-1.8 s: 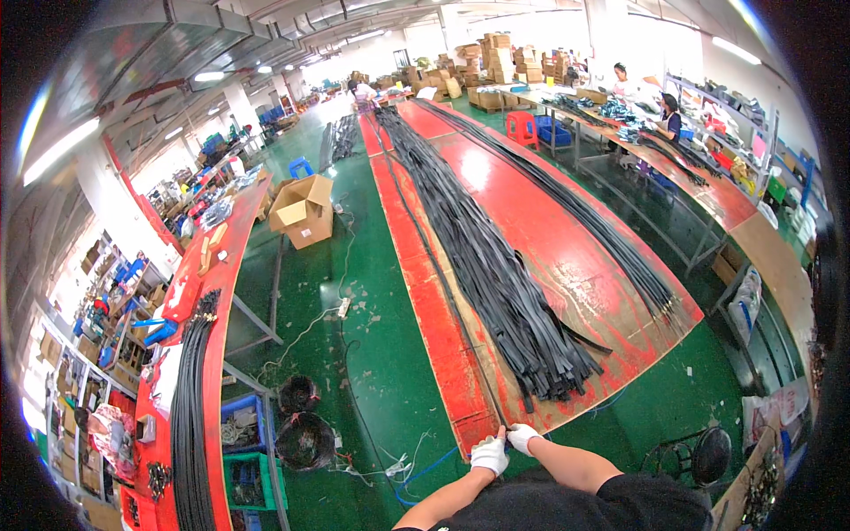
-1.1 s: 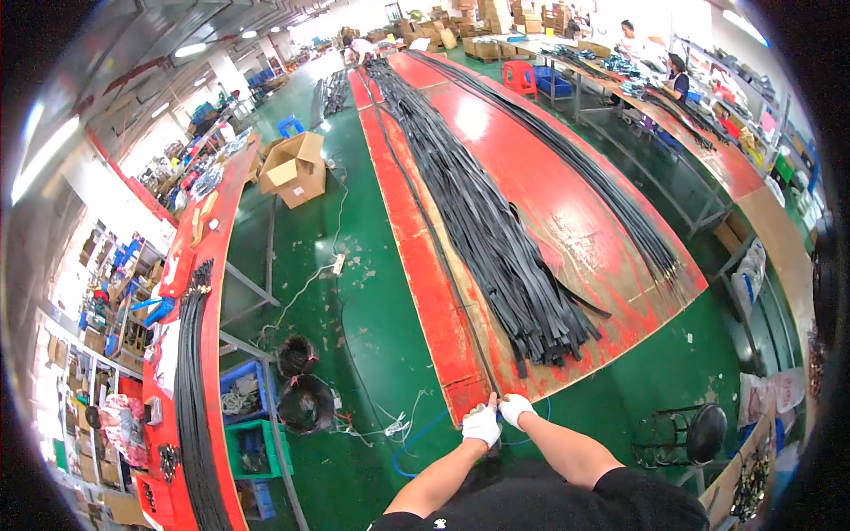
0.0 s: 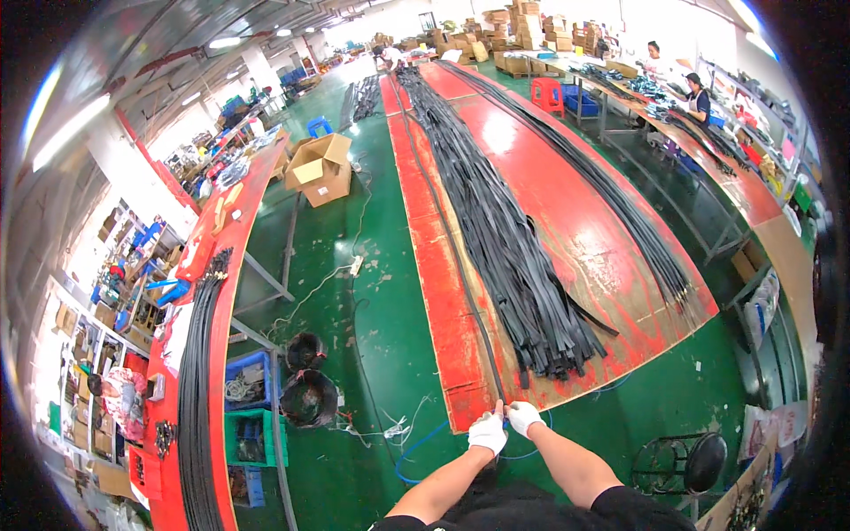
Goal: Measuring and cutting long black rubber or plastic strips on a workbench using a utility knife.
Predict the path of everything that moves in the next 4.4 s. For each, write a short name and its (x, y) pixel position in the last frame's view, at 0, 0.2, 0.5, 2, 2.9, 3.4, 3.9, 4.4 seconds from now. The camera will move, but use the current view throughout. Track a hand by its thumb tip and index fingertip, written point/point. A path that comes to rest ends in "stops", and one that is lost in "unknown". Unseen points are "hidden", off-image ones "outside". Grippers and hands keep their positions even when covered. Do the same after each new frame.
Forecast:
thin dark pull wire: hidden hidden hidden (513, 441) (512, 443) (518, 466) (523, 471) (523, 464)
right hand: (504, 407)/(507, 413) (504, 409)/(507, 413) (506, 426)/(510, 430) (512, 444)/(506, 449) (512, 448)/(506, 453) (511, 422)/(507, 424) (512, 431)/(508, 433) (514, 428)/(510, 431)

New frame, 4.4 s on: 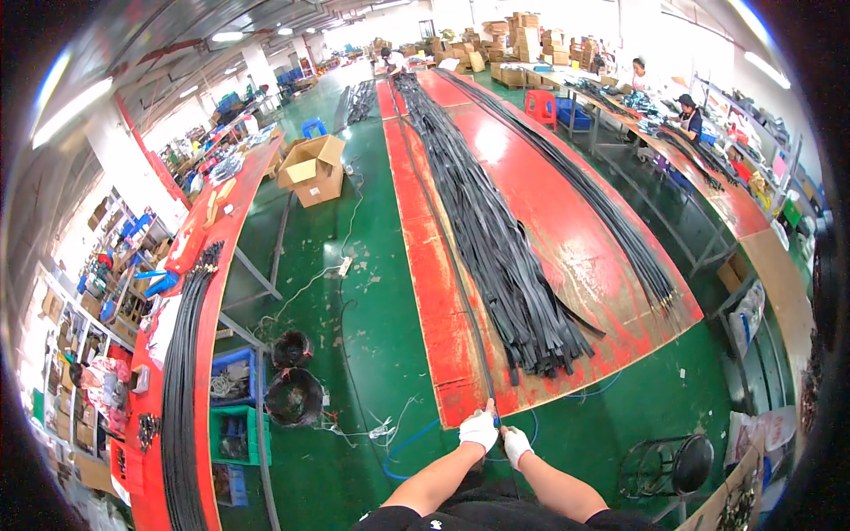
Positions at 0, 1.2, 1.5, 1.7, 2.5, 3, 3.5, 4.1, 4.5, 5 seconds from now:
long black sleeve strip: (444, 236) (447, 237) (442, 240) (444, 238) (454, 246) (450, 247) (459, 248) (465, 265) (470, 280) (478, 289)
blue air gun with hose: (497, 422) (500, 422) (496, 424) (498, 423) (496, 425) (491, 426) (496, 424) (497, 433) (500, 446) (501, 443)
thin dark pull wire: (511, 462) (515, 468) (514, 473) (516, 471) (511, 470) (507, 470) (509, 467) (502, 448) (509, 483) (504, 458)
left hand: (495, 426)/(489, 400) (498, 426)/(492, 401) (497, 429)/(488, 402) (498, 429)/(489, 401) (493, 428)/(489, 403) (489, 428)/(485, 403) (493, 424)/(491, 402) (495, 437)/(491, 412) (498, 449)/(495, 423) (498, 447)/(494, 420)
right hand: (502, 426)/(498, 429) (503, 423)/(498, 426) (501, 430)/(497, 433) (503, 429)/(498, 433) (501, 420)/(496, 422) (496, 418)/(492, 419) (499, 414)/(495, 416) (503, 438)/(497, 440) (501, 435)/(496, 436) (504, 447)/(499, 447)

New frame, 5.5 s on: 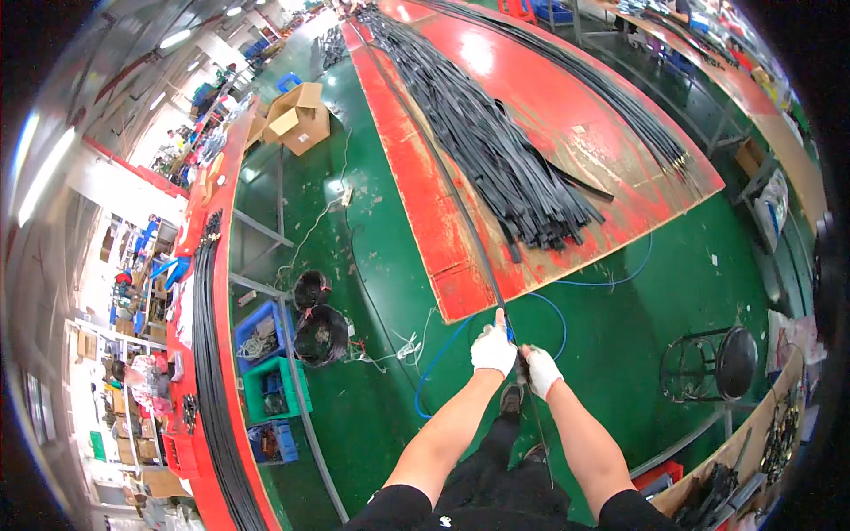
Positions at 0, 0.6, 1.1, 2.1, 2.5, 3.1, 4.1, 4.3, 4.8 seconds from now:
long black sleeve strip: (437, 157) (439, 163) (444, 161) (446, 161) (452, 170) (446, 170) (450, 175) (450, 179) (449, 186)
blue air gun with hose: (510, 333) (504, 331) (509, 331) (510, 330) (505, 330) (502, 331) (511, 343) (505, 344) (508, 351)
thin dark pull wire: (534, 402) (524, 374) (524, 372) (523, 356) (531, 389) (515, 364) (523, 382) (524, 397) (536, 420)
left hand: (507, 341)/(496, 310) (501, 338)/(491, 306) (506, 340)/(494, 307) (506, 339)/(495, 307) (503, 339)/(492, 305) (498, 342)/(488, 309) (504, 351)/(497, 319) (497, 351)/(492, 320) (501, 361)/(494, 329)
right hand: (522, 347)/(515, 354) (528, 386)/(521, 389) (521, 352)/(515, 357) (525, 364)/(518, 369) (543, 433)/(536, 437) (517, 367)/(511, 378) (529, 391)/(521, 396) (531, 421)/(524, 428) (555, 472)/(545, 477)

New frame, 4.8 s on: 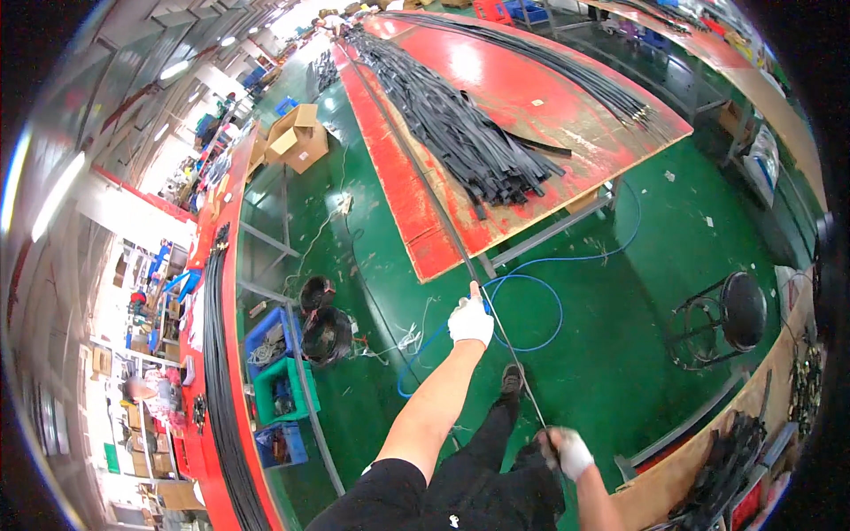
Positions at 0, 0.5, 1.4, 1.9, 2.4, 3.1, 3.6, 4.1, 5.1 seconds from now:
long black sleeve strip: (412, 155) (418, 157) (415, 175) (412, 164) (414, 171) (404, 175) (405, 180) (407, 179) (410, 190)
blue air gun with hose: (486, 305) (486, 301) (485, 313) (488, 326) (476, 313) (468, 311) (467, 319) (469, 314) (473, 322)
thin dark pull wire: (523, 376) (514, 359) (512, 360) (529, 409) (510, 383) (497, 375) (508, 407) (494, 365) (505, 384)
left hand: (480, 315)/(470, 284) (480, 310)/(470, 277) (479, 322)/(469, 292) (484, 338)/(474, 304) (473, 323)/(461, 293) (466, 319)/(453, 290) (464, 324)/(453, 295) (466, 323)/(454, 292) (471, 332)/(459, 300)
right hand: (551, 432)/(541, 440) (527, 391)/(521, 402) (524, 379)/(522, 389) (560, 492)/(555, 499) (530, 426)/(530, 441) (507, 400)/(501, 409) (541, 490)/(538, 500) (506, 384)/(499, 393) (520, 420)/(516, 429)

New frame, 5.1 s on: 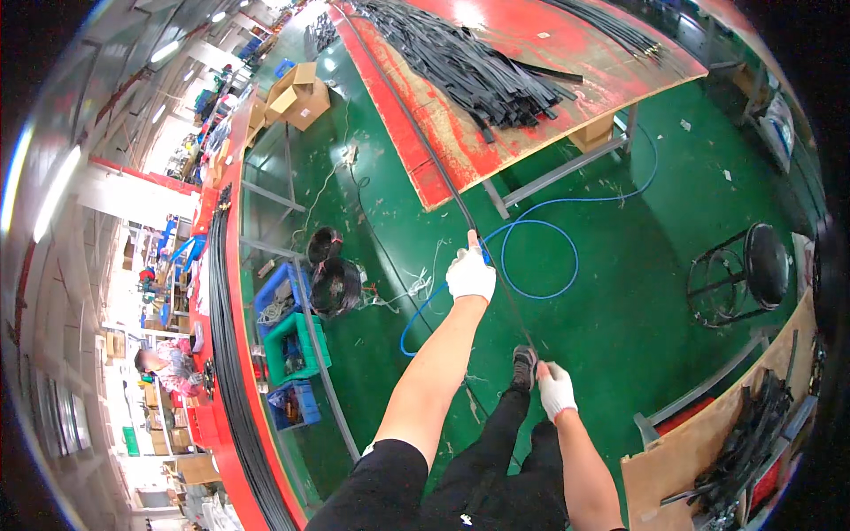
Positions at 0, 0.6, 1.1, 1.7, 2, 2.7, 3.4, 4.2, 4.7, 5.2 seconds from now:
long black sleeve strip: (409, 115) (398, 114) (411, 127) (409, 125) (412, 124) (413, 136) (410, 138) (427, 148) (426, 144) (433, 157)
thin dark pull wire: (522, 325) (531, 352) (528, 346) (515, 317) (529, 351) (516, 317) (526, 334) (529, 335) (504, 267) (514, 293)
right hand: (540, 366)/(535, 376) (546, 368)/(535, 381) (555, 416)/(551, 428) (533, 356)/(529, 362) (556, 428)/(552, 436) (531, 349)/(528, 359) (541, 352)/(532, 367) (551, 391)/(546, 405) (504, 261)/(498, 266) (522, 308)/(518, 313)

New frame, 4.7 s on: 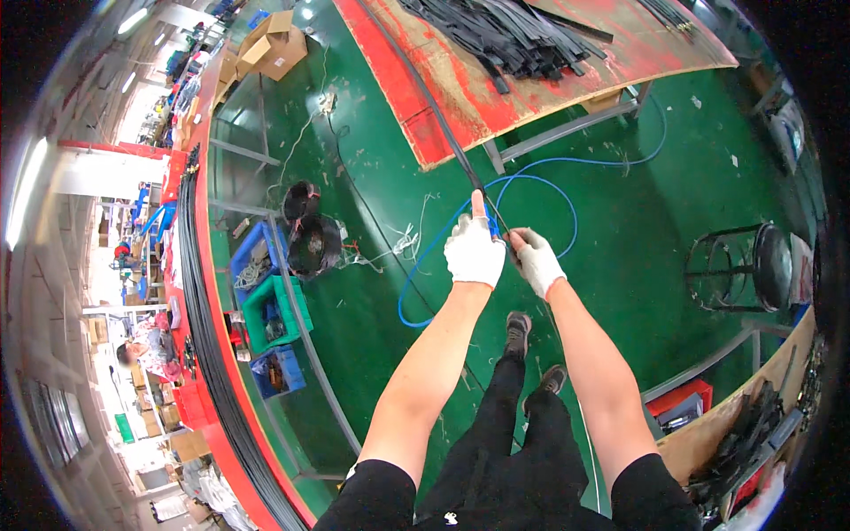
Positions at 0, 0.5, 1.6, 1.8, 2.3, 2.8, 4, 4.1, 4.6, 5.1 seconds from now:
long black sleeve strip: (425, 90) (432, 107) (430, 99) (428, 104) (432, 107) (437, 112) (447, 126) stops
blue air gun with hose: (493, 224) (494, 234) (485, 224) (481, 227) (488, 233) (492, 237) (497, 254) stops
thin dark pull wire: (511, 239) (521, 269) (548, 307) (494, 229) (505, 245) (511, 250) (516, 268) (521, 270) (521, 282) (517, 281)
left hand: (489, 237)/(471, 191) (491, 245)/(470, 202) (481, 233)/(467, 190) (480, 236)/(466, 194) (488, 245)/(469, 200) (488, 249)/(474, 203) (492, 266)/(483, 216) stops
right hand: (512, 233)/(504, 237) (531, 288)/(524, 291) (496, 205)/(492, 213) (486, 210)/(487, 221) (505, 246)/(507, 262) (515, 255)/(517, 267) (523, 282)/(525, 294) (528, 283)/(529, 297) (527, 296)/(529, 309) (525, 298)/(524, 314)

